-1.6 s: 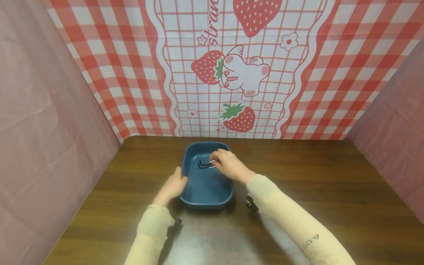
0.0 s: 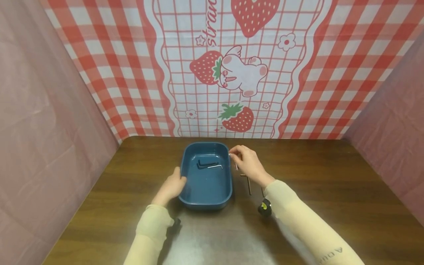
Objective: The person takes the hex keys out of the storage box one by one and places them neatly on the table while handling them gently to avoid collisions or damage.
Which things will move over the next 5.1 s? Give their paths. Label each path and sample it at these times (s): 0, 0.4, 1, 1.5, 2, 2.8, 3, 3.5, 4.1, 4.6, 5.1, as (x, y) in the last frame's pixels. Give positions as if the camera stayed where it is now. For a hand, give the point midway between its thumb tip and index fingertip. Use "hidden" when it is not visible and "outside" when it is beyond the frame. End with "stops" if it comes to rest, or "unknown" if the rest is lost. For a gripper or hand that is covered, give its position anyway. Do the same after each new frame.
short silver hex key: (235, 161) (242, 162) (254, 166) (259, 168) (264, 172) (270, 180) stops
right hand: (233, 154) (241, 156) (253, 161) (258, 163) (263, 167) (268, 173) (269, 173) (269, 175) (269, 175) (262, 165) (238, 152)

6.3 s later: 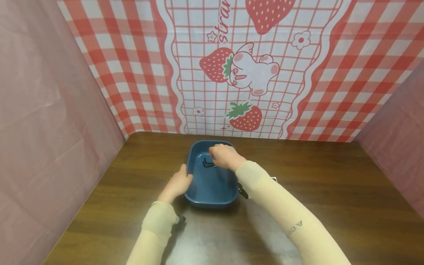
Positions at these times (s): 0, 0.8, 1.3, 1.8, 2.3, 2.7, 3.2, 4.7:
black hex key: (208, 166) (208, 166) hidden hidden hidden hidden hidden (199, 161)
right hand: (217, 158) (209, 156) (208, 162) (211, 163) (211, 165) (211, 165) (211, 164) (205, 160)

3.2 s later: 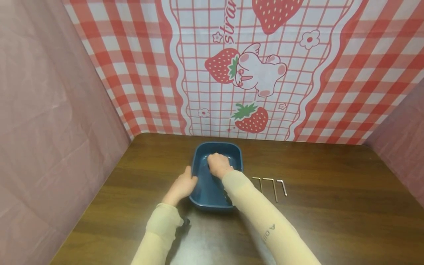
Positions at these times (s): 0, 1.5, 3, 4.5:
black hex key: hidden (204, 163) (214, 158) (238, 150)
right hand: (216, 166) (210, 162) (217, 157) (238, 144)

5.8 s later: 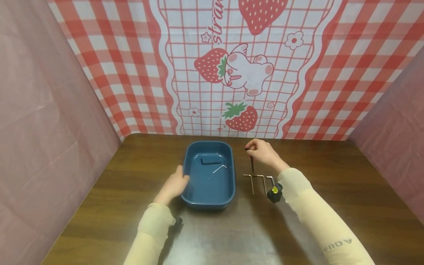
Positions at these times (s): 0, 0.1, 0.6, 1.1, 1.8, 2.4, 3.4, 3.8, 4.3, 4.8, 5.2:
black hex key: (252, 158) (253, 160) (258, 164) (264, 166) (273, 170) (278, 176) (285, 182) stops
right hand: (250, 150) (252, 151) (258, 156) (264, 157) (273, 162) (278, 168) (284, 177) (285, 178) (284, 178) (283, 178) (282, 175)

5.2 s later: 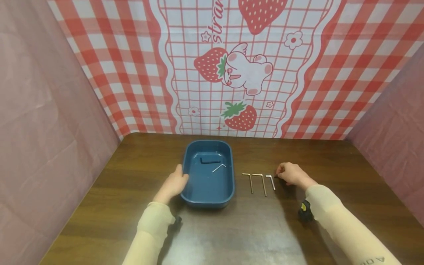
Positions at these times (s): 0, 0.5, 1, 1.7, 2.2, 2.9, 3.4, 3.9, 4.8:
right hand: (281, 174) (266, 160) (243, 151) (234, 150) (218, 148) (207, 152) (207, 152) (207, 158) (209, 164)

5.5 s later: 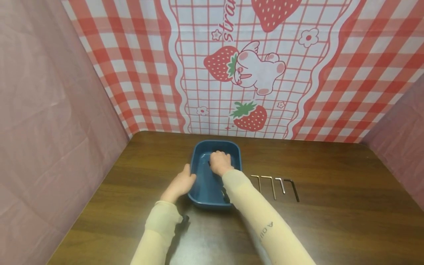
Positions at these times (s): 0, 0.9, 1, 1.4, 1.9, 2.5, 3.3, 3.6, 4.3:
black hex key: (211, 163) (210, 162) (210, 162) (209, 162) (208, 158) (208, 156) (214, 158) (214, 160) (222, 160)
right hand: (216, 163) (214, 158) (214, 157) (215, 158) (214, 157) (213, 153) (213, 147) (212, 148) (221, 147)

